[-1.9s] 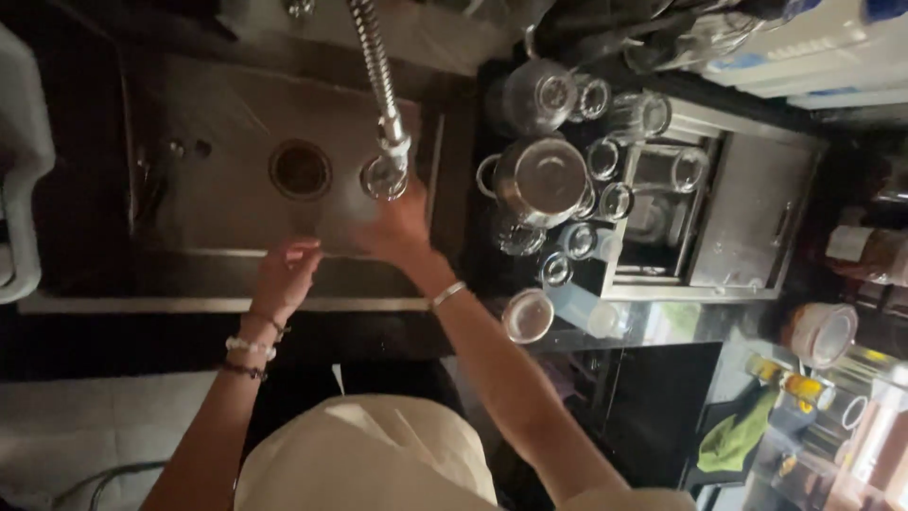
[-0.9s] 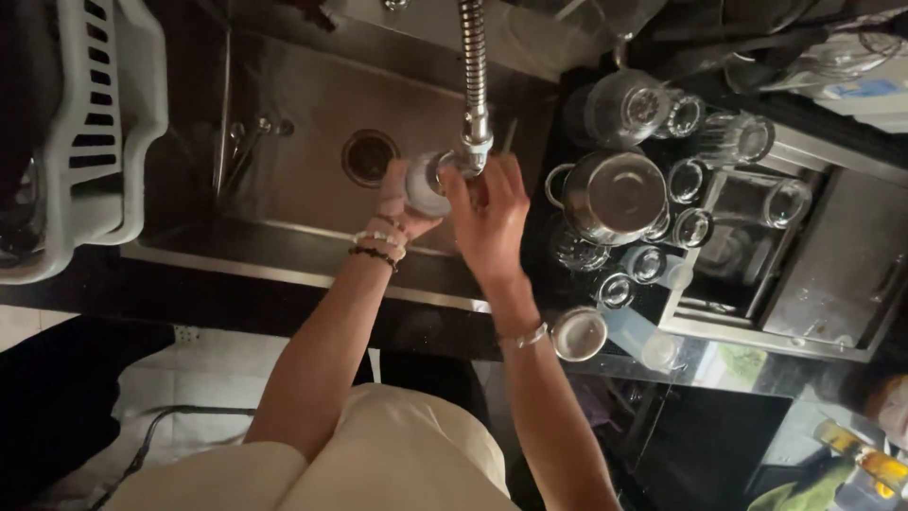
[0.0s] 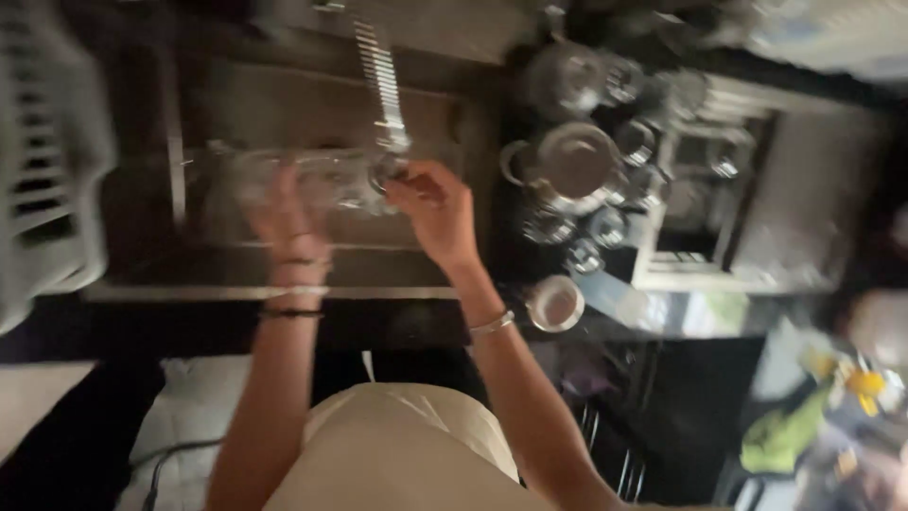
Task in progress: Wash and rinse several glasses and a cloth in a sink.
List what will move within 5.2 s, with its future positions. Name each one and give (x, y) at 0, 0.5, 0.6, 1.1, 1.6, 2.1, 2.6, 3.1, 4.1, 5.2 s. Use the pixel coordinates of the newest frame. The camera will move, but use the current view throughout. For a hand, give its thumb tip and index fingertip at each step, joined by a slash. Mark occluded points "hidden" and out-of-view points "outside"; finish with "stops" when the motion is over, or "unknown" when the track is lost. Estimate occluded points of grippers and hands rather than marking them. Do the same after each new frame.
clear drinking glass: (277, 185) (392, 177) (383, 167) (427, 261) (667, 316) (634, 304) (607, 294) stops
tall translucent plastic cup: (613, 298) (613, 298) (613, 298) (653, 316) (664, 357) (615, 253) (619, 261) stops
left hand: (304, 173)/(273, 177) (429, 197)/(384, 154) (425, 183)/(362, 141) (451, 288)/(457, 237) (664, 341)/(710, 298) (613, 316)/(660, 291) (236, 180)/(211, 155) (208, 169)/(200, 160) (229, 145)/(243, 122) (209, 185)/(219, 203)
right hand: (394, 191)/(394, 172) (523, 312)/(516, 275) (552, 315)/(548, 292) (656, 330)/(702, 321) (674, 366)/(724, 369) (642, 287)/(666, 265) unknown

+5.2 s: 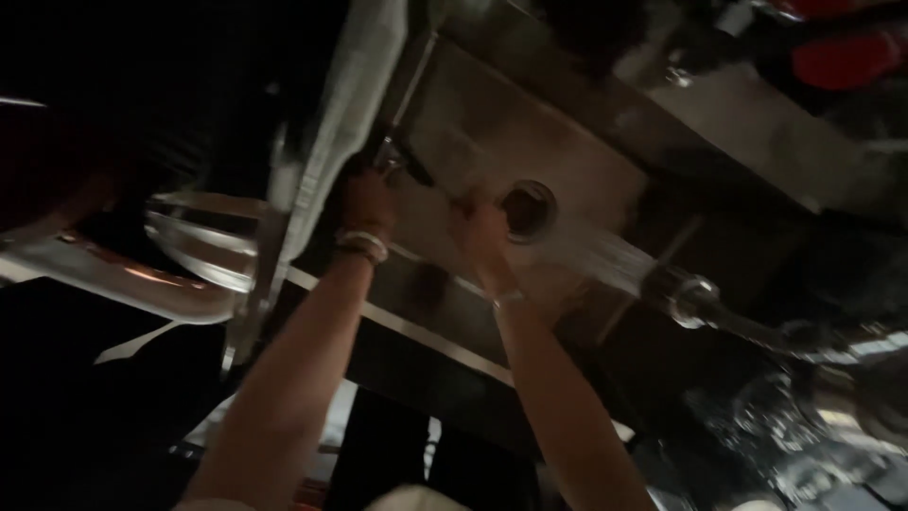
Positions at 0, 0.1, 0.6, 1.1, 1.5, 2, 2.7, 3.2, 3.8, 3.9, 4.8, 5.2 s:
metal spoon: (386, 159) (386, 152) (382, 150) (373, 134) (451, 234) (519, 297) (545, 292) hidden hidden hidden (485, 244) (466, 236)
slim metal utensil: (451, 199) (489, 231) (551, 328) (544, 295) (538, 314) (547, 306) (547, 308) hidden hidden hidden (502, 201) (507, 181)
left hand: (384, 180)/(381, 200) (385, 179)/(379, 189) (377, 180)/(372, 186) (373, 168)/(363, 165) (452, 231)/(443, 237) (538, 300)/(524, 314) (568, 290)/(567, 283) (594, 296)/(584, 277) (595, 258)/(585, 248) (581, 267)/(567, 264) (474, 274)/(481, 257) (460, 267)/(458, 259)
right hand: (456, 206)/(463, 207) (487, 227)/(494, 227) (578, 256)/(574, 262) (564, 262)/(558, 271) (556, 260)/(554, 261) (554, 263)/(553, 267) (570, 273)/(579, 269) (610, 296)/(607, 279) (575, 300)/(545, 283) (579, 290)/(548, 272) (516, 246)/(517, 243) (507, 224)/(512, 210)

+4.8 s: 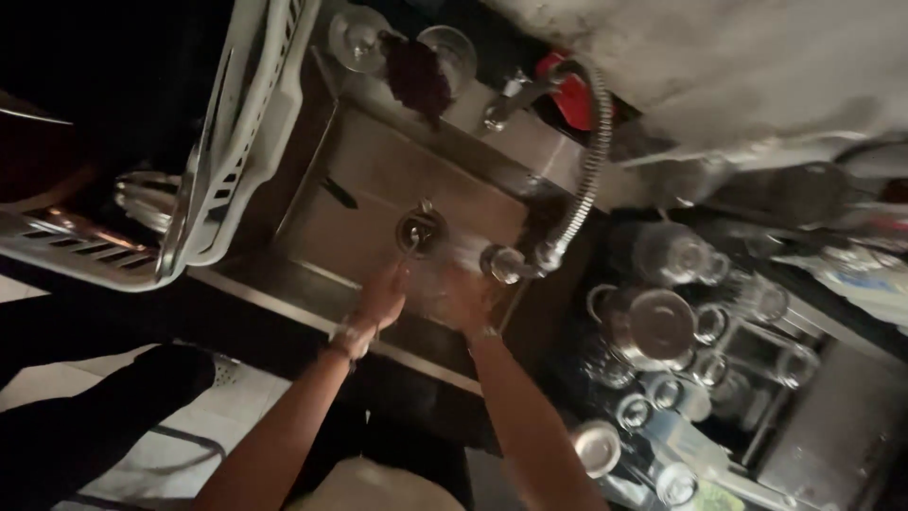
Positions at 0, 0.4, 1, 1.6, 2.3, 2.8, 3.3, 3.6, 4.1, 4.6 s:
metal spoon: (409, 248) (378, 226) (440, 244) (314, 241) outside hidden hidden hidden hidden hidden
slim metal utensil: (423, 216) (424, 197) (451, 235) (323, 228) outside hidden hidden hidden hidden hidden
left hand: (401, 275)/(407, 262) (374, 250)/(376, 249) (435, 261)/(435, 264) (318, 310)/(342, 288) outside unknown
right hand: (439, 253)/(442, 252) (428, 233)/(432, 222) (535, 163)/(527, 160) (593, 64)/(574, 66) (587, 373)/(586, 347) (591, 407)/(592, 388) (583, 429)/(592, 402) outside/(619, 462) (520, 458)/(523, 399) (543, 491)/(552, 480)

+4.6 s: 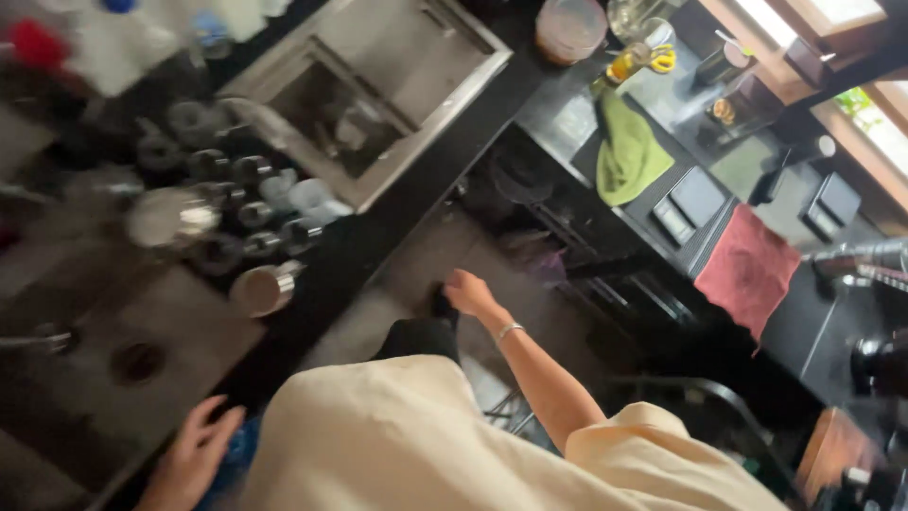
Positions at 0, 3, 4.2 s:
green cloth: (627, 150) (627, 150) (635, 173)
left hand: (221, 434)/(206, 428) (474, 212)/(461, 188) (630, 210)/(632, 210)

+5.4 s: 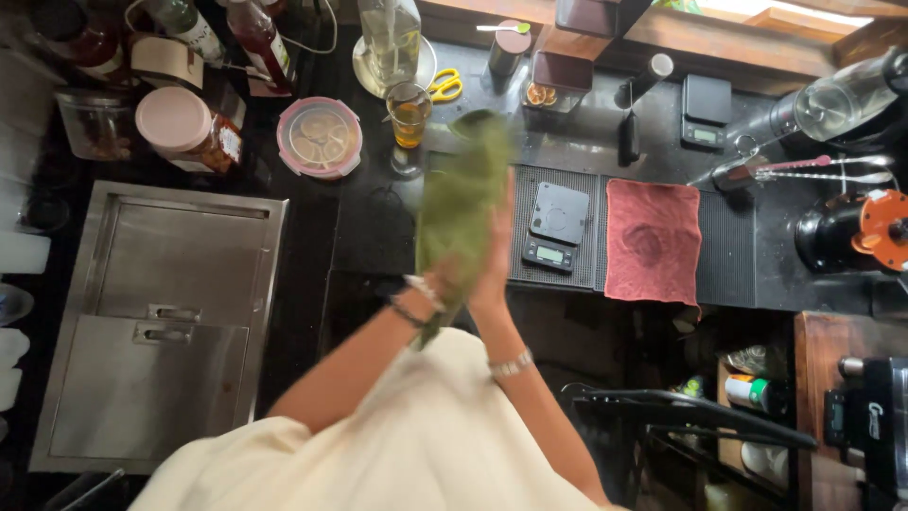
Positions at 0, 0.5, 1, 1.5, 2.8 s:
green cloth: (460, 213) (463, 240) (458, 225) (444, 245) (407, 317)
left hand: (498, 230)/(498, 192) (517, 222)/(511, 164) (499, 298)/(507, 279) (477, 226)/(467, 186) (376, 302)/(389, 293)
right hand: (488, 214)/(500, 181) (506, 216)/(464, 184) (509, 250)/(504, 233) (486, 243)/(463, 213) (487, 302)/(491, 297)

